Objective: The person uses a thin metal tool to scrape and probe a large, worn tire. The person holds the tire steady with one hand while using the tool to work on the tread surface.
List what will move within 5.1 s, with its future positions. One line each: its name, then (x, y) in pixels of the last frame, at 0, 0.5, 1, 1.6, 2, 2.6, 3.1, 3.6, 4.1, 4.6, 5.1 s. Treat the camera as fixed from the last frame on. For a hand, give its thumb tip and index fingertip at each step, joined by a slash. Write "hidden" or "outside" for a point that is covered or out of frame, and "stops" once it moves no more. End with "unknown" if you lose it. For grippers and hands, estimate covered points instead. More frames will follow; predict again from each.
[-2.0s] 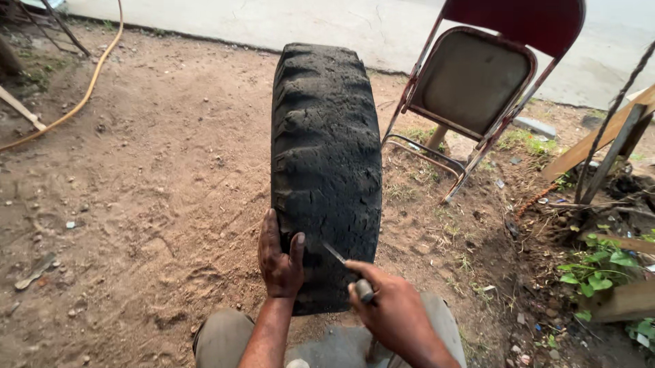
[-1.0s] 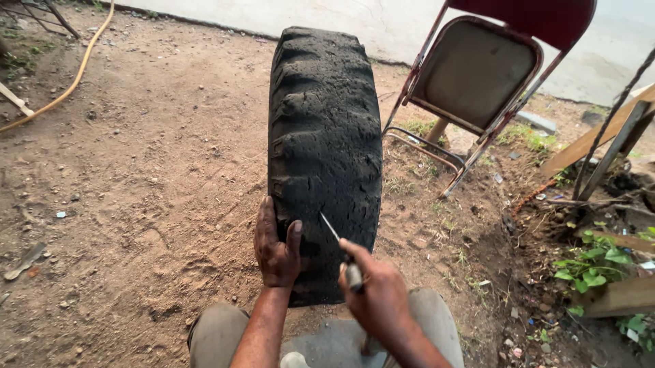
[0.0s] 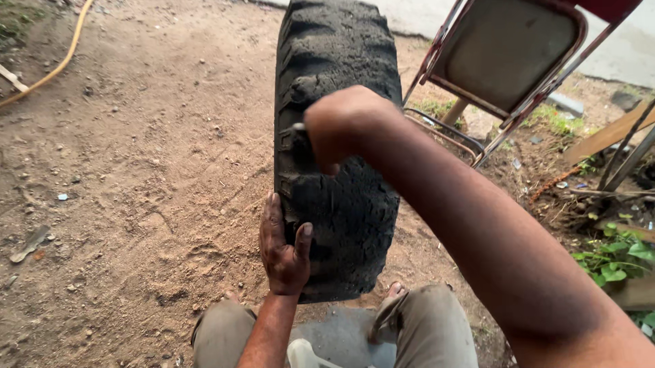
thin metal tool with black handle: (301, 128) (267, 177) (332, 120) (378, 275) (383, 266) (370, 252) (369, 246) (375, 241) (358, 232) (395, 248) (400, 246)
large worn black tire: (338, 169) (338, 108) (336, 161) (342, 157) (344, 162) (345, 149) (342, 151) (345, 149) (344, 146) stops
left hand: (310, 225)/(276, 196) (311, 220)/(277, 191) (308, 222)/(273, 195) (310, 216)/(275, 189) (313, 197)/(276, 170) (325, 161)/(303, 135) (324, 164)/(304, 138) (323, 160)/(304, 136) (325, 155)/(305, 130) stops
right hand: (339, 174)/(342, 159) (290, 172)/(317, 175) (341, 167)/(355, 142) (373, 284)/(375, 272) (380, 278)/(387, 261) (359, 271)/(371, 247) (362, 269)/(369, 242) (365, 260)/(377, 220) (350, 249)/(370, 217) (384, 264)/(396, 231) (395, 264)/(399, 231)

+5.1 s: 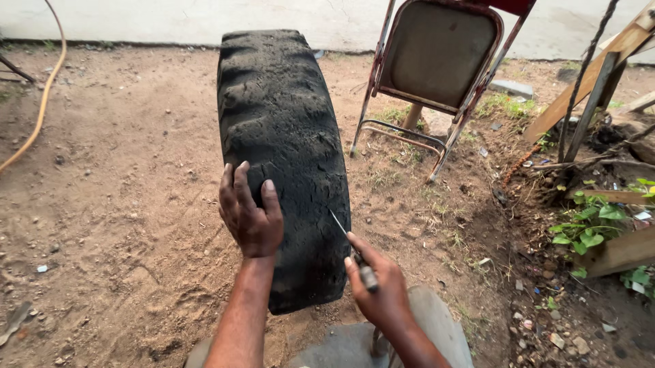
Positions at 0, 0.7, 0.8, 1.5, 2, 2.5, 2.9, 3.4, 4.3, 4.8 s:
thin metal tool with black handle: (354, 249) (327, 239) (331, 238) (317, 253) (308, 244) (309, 241) (310, 238) (295, 231) (301, 209) (308, 236)
large worn black tire: (286, 166) (286, 157) (284, 156) (285, 162) (289, 163) (292, 172) (301, 172) (294, 171) (292, 162) (290, 160)
left hand: (269, 180)/(245, 161) (271, 166)/(244, 147) (270, 166)/(243, 147) (272, 176)/(245, 156) (275, 173)/(248, 155) (272, 181)/(249, 156) (321, 275)/(309, 246) (305, 234)/(298, 238) (309, 216)/(302, 207) (319, 235)/(313, 239)
right hand: (352, 267)/(352, 236) (314, 253)/(332, 227) (319, 252)/(336, 226) (296, 270)/(322, 263) (279, 263)/(304, 257) (273, 267)/(297, 254) (290, 259)/(285, 251) (319, 249)/(361, 200) (317, 244)/(362, 200) (318, 240)/(359, 199)

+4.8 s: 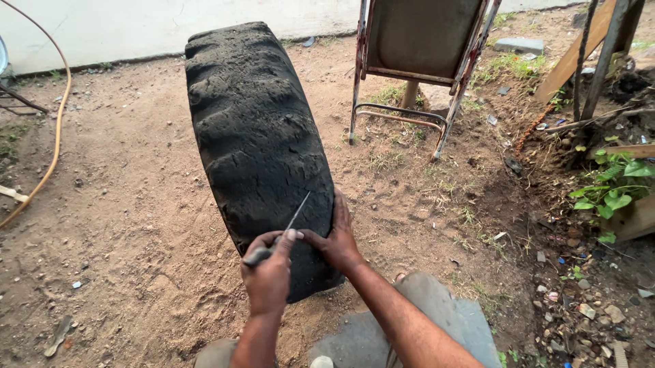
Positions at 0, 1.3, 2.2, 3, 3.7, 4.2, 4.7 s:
thin metal tool with black handle: (281, 235) (289, 234) (317, 228) (320, 233) (336, 231) (325, 224) (305, 222)
large worn black tire: (262, 158) (264, 152) (267, 149) (269, 160) (258, 170) (248, 162) (248, 157)
left hand: (291, 234)/(288, 238) (292, 233)/(293, 237) (324, 230)/(309, 220) (328, 231)/(305, 217) (282, 178)/(239, 153) (266, 160)/(210, 141) (260, 153)/(207, 135)
right hand: (299, 236)/(340, 189) (301, 238)/(344, 190) (312, 229)/(342, 192) (321, 244)/(338, 211) (322, 246)/(333, 220) (320, 239)/(323, 206) (301, 242)/(313, 204)

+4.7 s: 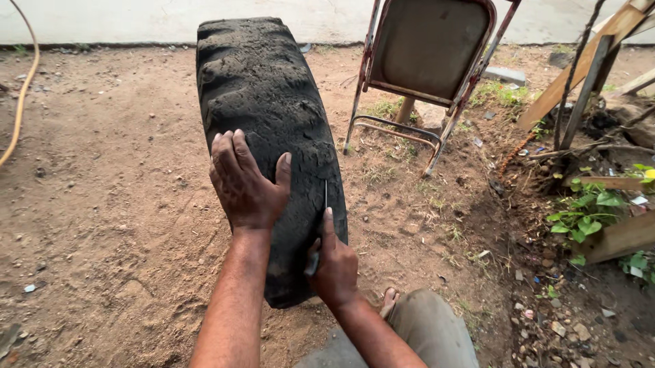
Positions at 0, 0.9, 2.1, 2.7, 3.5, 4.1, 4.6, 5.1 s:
thin metal tool with black handle: (323, 227) (342, 219) (339, 228) (343, 235) (349, 234) (359, 238) (344, 236) (344, 228)
large worn black tire: (274, 157) (275, 162) (275, 158) (285, 150) (285, 147) (279, 164) (275, 167) (273, 163)
left hand: (286, 154)/(235, 132) (284, 155)/(235, 132) (283, 158)/(236, 135) (292, 167)/(245, 143) (291, 167)/(245, 144) (283, 166)/(240, 144) stops
right hand: (317, 247)/(334, 209) (342, 230)/(340, 207) (333, 234)/(334, 209) (345, 240)/(344, 217) (361, 232)/(339, 232) (380, 254)/(391, 228) (349, 251)/(348, 223) (338, 242)/(339, 220)

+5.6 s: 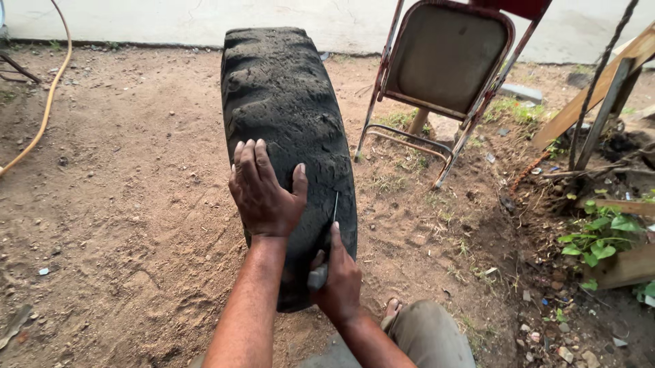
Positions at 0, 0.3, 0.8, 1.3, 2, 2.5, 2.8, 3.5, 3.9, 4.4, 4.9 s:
thin metal tool with black handle: (331, 240) (340, 237) (351, 236) (338, 245) (324, 243) (339, 242) (369, 235) (354, 241) (368, 243) (364, 243) (353, 242)
large worn black tire: (291, 164) (292, 162) (292, 164) (292, 166) (294, 168) (291, 165) (294, 163) (283, 170) (289, 175) stops
left hand: (299, 165)/(257, 140) (302, 167)/(261, 142) (302, 169)/(263, 145) (300, 169)/(260, 145) (300, 169)/(260, 144) (298, 168)/(259, 144) (299, 165)/(259, 141) (289, 171)/(250, 148) (296, 176)/(257, 153) (297, 172)/(259, 148) (296, 168)/(254, 143)
right hand: (320, 251)/(339, 220) (332, 247)/(346, 220) (345, 250)/(351, 224) (333, 254)/(343, 227) (308, 258)/(339, 227) (324, 262)/(345, 229) (373, 238)/(360, 224) (343, 255)/(350, 235) (383, 263)/(386, 245) (367, 273)/(377, 245) (345, 259)/(357, 254)

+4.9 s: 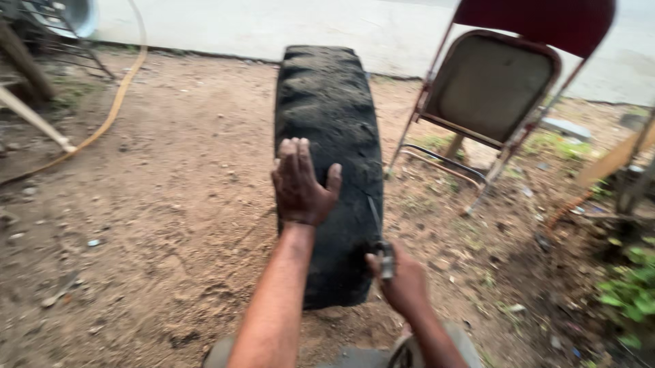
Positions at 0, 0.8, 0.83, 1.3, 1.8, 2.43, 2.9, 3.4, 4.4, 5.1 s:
thin metal tool with black handle: (381, 242) (393, 238) (391, 238) (411, 244) (415, 233) (428, 200) (404, 233) (397, 226) (406, 215) (386, 225)
large worn black tire: (330, 172) (330, 167) (331, 166) (334, 166) (337, 165) (334, 159) (334, 159) (331, 152) (332, 150) (327, 153)
right hand: (371, 257)/(383, 255) (383, 248)/(391, 262) (382, 252)/(390, 264) (400, 255)/(405, 240) (411, 246)/(410, 231) (431, 211)/(424, 202) (408, 243)/(404, 234) (394, 233)/(395, 219) (412, 213)/(404, 213) (377, 225)/(384, 216)

